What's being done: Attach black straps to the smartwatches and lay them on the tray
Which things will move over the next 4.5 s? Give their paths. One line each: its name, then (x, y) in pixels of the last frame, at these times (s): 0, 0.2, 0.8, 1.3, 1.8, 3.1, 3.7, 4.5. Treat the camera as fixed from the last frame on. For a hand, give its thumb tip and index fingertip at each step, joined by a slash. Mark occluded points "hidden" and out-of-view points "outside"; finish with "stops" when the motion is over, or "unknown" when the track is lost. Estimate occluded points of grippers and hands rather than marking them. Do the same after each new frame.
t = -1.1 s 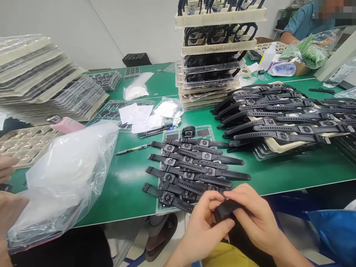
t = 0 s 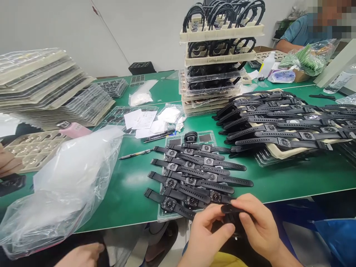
black smartwatch with strap: (231, 211) (227, 209) (224, 207) (231, 213) (223, 217) (228, 221) (223, 222) (222, 220)
left hand: (234, 227)/(233, 211) (235, 221)/(236, 213) (233, 222)/(231, 206) (232, 225)/(229, 210) (227, 224)/(223, 209) (233, 233)/(231, 218) (231, 230)/(229, 217) (230, 228)/(228, 216)
right hand: (240, 216)/(229, 206) (237, 213)/(227, 206) (235, 213)/(226, 205) (243, 213)/(236, 209) (238, 216)/(236, 218) (242, 223)/(239, 219) (235, 225)/(232, 221) (234, 222)/(227, 218)

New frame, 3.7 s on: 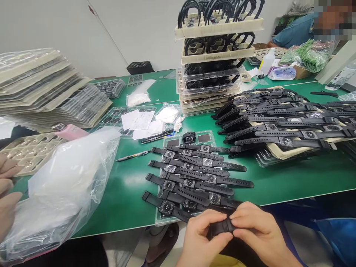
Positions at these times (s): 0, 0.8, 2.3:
black smartwatch with strap: (222, 227) (221, 224) (240, 223)
left hand: (231, 235)/(229, 221) (229, 233)/(227, 219) (225, 226)/(235, 223)

